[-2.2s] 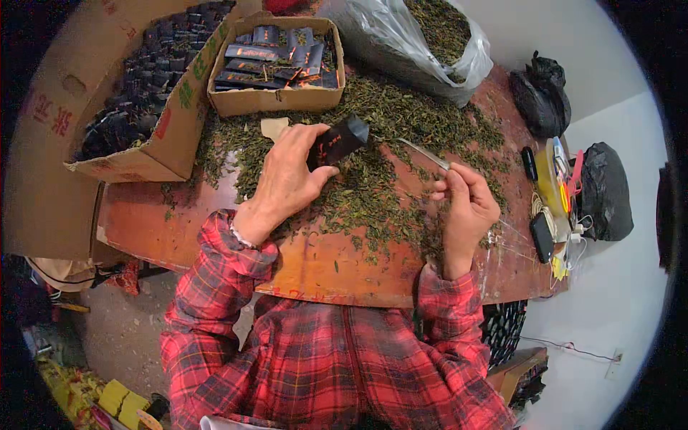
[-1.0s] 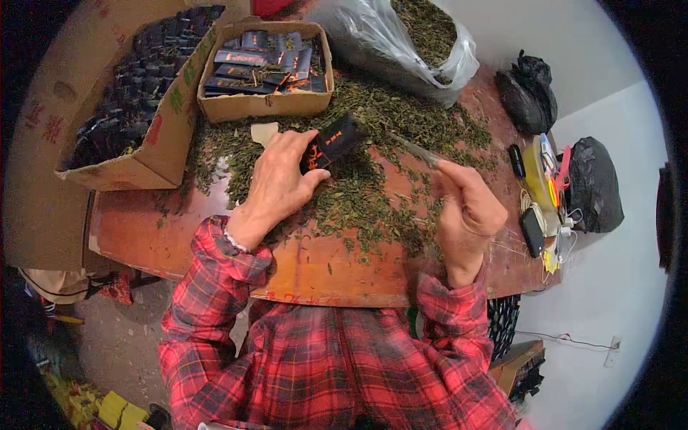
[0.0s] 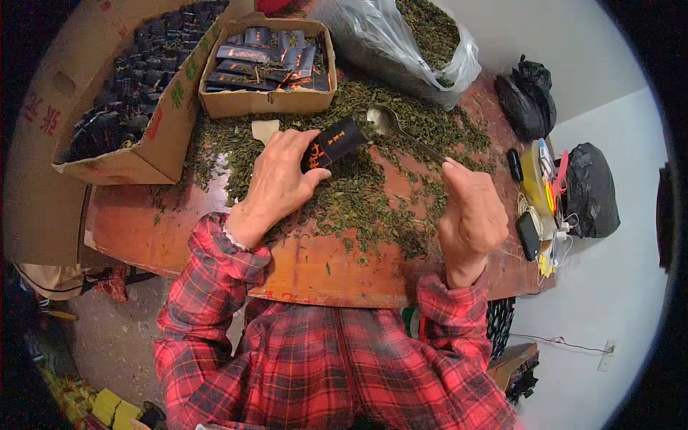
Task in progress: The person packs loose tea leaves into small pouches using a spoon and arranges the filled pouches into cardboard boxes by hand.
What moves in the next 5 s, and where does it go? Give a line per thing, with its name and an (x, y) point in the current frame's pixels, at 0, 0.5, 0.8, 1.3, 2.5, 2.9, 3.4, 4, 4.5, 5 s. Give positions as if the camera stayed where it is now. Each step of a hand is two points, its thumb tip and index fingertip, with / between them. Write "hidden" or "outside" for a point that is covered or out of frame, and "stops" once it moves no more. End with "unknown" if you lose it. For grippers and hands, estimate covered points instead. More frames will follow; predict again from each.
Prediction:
metal spoon: (409, 138) (420, 182) (403, 181) (381, 161) (419, 142) (413, 135) (405, 136) (401, 137) (400, 131) (394, 134)
right hand: (452, 180)/(450, 163) (460, 197)/(462, 189) (440, 191)/(439, 187) (414, 171)/(410, 164) (462, 165)/(459, 157) (463, 160)/(461, 153) (451, 162)/(448, 153) (447, 177)/(438, 157) (450, 175)/(444, 157) (443, 177)/(435, 160)

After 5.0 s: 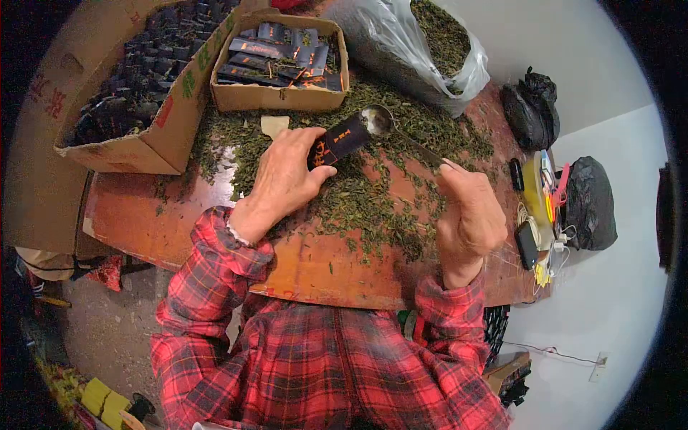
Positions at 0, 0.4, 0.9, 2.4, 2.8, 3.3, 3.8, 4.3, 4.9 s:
metal spoon: (406, 138) (406, 138) (396, 149) (406, 162) (401, 164) (393, 166) stops
black tea pouch with orange lettering: (339, 142) (338, 141) (339, 138) (89, 97) (107, 104) (115, 106) (119, 109) (113, 108) hidden
left hand: (328, 171)/(320, 130) (329, 171)/(320, 130) (334, 167)/(321, 127) (102, 95)/(87, 74) (117, 110)/(108, 86) (122, 114)/(123, 88) (120, 118)/(128, 95) (117, 125)/(117, 87) (183, 74)/(198, 38)
right hand: (452, 183)/(446, 165) (454, 182)/(451, 163) (443, 194)/(436, 178) (449, 201)/(447, 188) (439, 194)/(438, 185) (433, 191)/(431, 182) (431, 190)/(427, 182) (431, 189)/(429, 182) (424, 191)/(426, 183)

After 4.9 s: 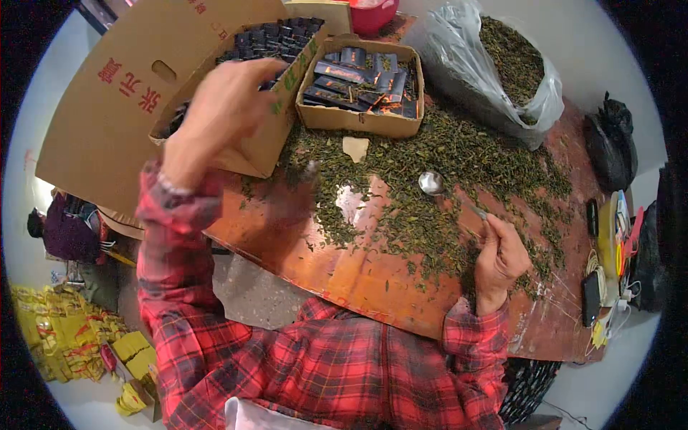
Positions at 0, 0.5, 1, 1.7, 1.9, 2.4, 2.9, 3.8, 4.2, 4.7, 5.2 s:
metal spoon: (455, 198) (462, 200) (465, 201) (465, 201) (465, 202) (464, 203) (464, 204) (463, 203) (459, 201) (457, 200) (495, 195)
black tea pouch with orange lettering: hidden hidden (352, 74) (369, 70) (363, 76) (364, 94) (382, 140) (396, 124) (403, 144) (401, 147) (399, 149)
left hand: (268, 96)/(279, 65) (325, 88)/(340, 82) (326, 86)/(349, 74) (341, 70)/(347, 54) (342, 68)/(340, 55) (349, 94)/(354, 80) (371, 133)/(382, 123) (413, 131)/(415, 104) (410, 151)/(418, 142) (411, 161)/(413, 151) (398, 159)/(402, 146)
right hand: (487, 225)/(489, 217) (491, 227)/(493, 221) (492, 225)/(494, 220) (489, 225)/(495, 221) (490, 226)/(494, 222) (490, 226)/(493, 221) (489, 228)/(493, 222) (486, 226)/(491, 222) (484, 227)/(488, 222) (484, 225)/(487, 220) (522, 224)/(524, 215)

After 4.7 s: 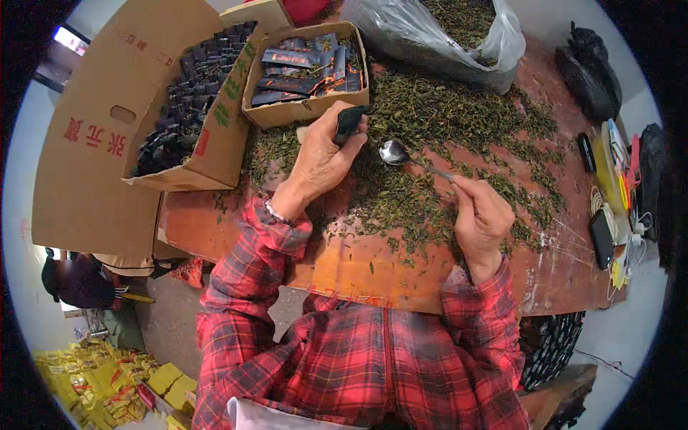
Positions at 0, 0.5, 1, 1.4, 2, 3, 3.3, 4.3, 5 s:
metal spoon: (420, 163) (463, 149) (437, 143) (439, 152) (443, 150) (444, 157) (448, 160) (445, 166) (466, 156)
black tea pouch with orange lettering: (347, 124) (349, 126) (377, 121) (398, 132) (377, 135) (338, 133) (337, 140) (349, 149) (383, 150)
left hand: (362, 135)/(361, 124) (351, 136)/(352, 122) (372, 135)/(372, 119) (394, 147)/(393, 124) (379, 147)/(358, 131) (359, 169)/(326, 132) (356, 176)/(336, 148) (354, 194)/(343, 141) (379, 182)/(369, 138)
right hand: (458, 184)/(459, 178) (501, 174)/(500, 163) (470, 169)/(464, 157) (474, 166)/(470, 160) (478, 163)/(473, 160) (477, 159)/(473, 159) (479, 162)/(473, 163) (480, 167)/(476, 165) (510, 177)/(506, 170)

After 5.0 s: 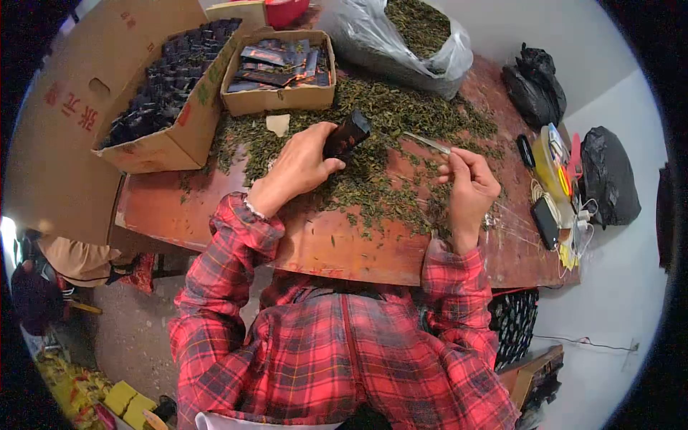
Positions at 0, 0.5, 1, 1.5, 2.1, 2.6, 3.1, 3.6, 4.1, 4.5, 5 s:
metal spoon: (417, 139) (419, 128) (408, 125) (401, 119) (395, 116) (401, 114) (414, 156) (398, 150) (409, 138) (418, 116) (406, 112)
black tea pouch with orange lettering: (345, 135) (346, 133) (347, 135) (347, 134) (346, 133) (345, 133) (337, 123) (354, 131) (338, 128) stops
left hand: (340, 163)/(334, 125) (340, 159)/(335, 123) (342, 160)/(336, 123) (341, 160)/(331, 130) (339, 159)/(331, 129) (338, 159)/(330, 127) (337, 149)/(323, 119) (358, 154)/(347, 119) (339, 156)/(328, 122) stops
right hand: (454, 154)/(451, 149) (464, 148)/(461, 142) (450, 142)/(448, 135) (452, 139)/(439, 126) (441, 140)/(427, 128) (448, 137)/(434, 125) (447, 159)/(446, 154) (426, 156)/(422, 153) (448, 149)/(443, 144) (467, 132)/(463, 126) (455, 129)/(451, 124)

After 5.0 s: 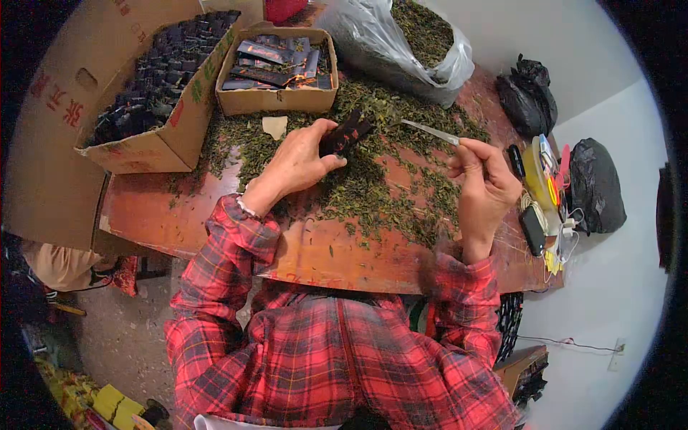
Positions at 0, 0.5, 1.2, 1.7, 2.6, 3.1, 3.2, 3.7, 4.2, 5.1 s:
metal spoon: (416, 126) (410, 124) (396, 123) (391, 126) (406, 130) (409, 152) (407, 153) (399, 160) stops
black tea pouch with orange lettering: (345, 135) (344, 138) (345, 137) (345, 136) (328, 127) (169, 77) (116, 77) (81, 108) (99, 125) (99, 133)
left hand: (339, 162)/(332, 126) (341, 164)/(330, 127) (342, 165)/(329, 131) (342, 163)/(330, 125) (334, 147)/(326, 93) (194, 96)/(166, 46) (143, 84)/(115, 48) (95, 106)/(74, 92) (111, 118)/(95, 108) (108, 127)/(108, 121)
right hand: (464, 147)/(461, 141) (462, 149)/(450, 137) (443, 156)/(436, 142) (443, 155)/(432, 146) (457, 187)/(457, 163) (455, 179)/(451, 170) (452, 179)/(449, 170) (437, 181)/(437, 175) (435, 179)/(433, 172) (432, 178)/(429, 171)

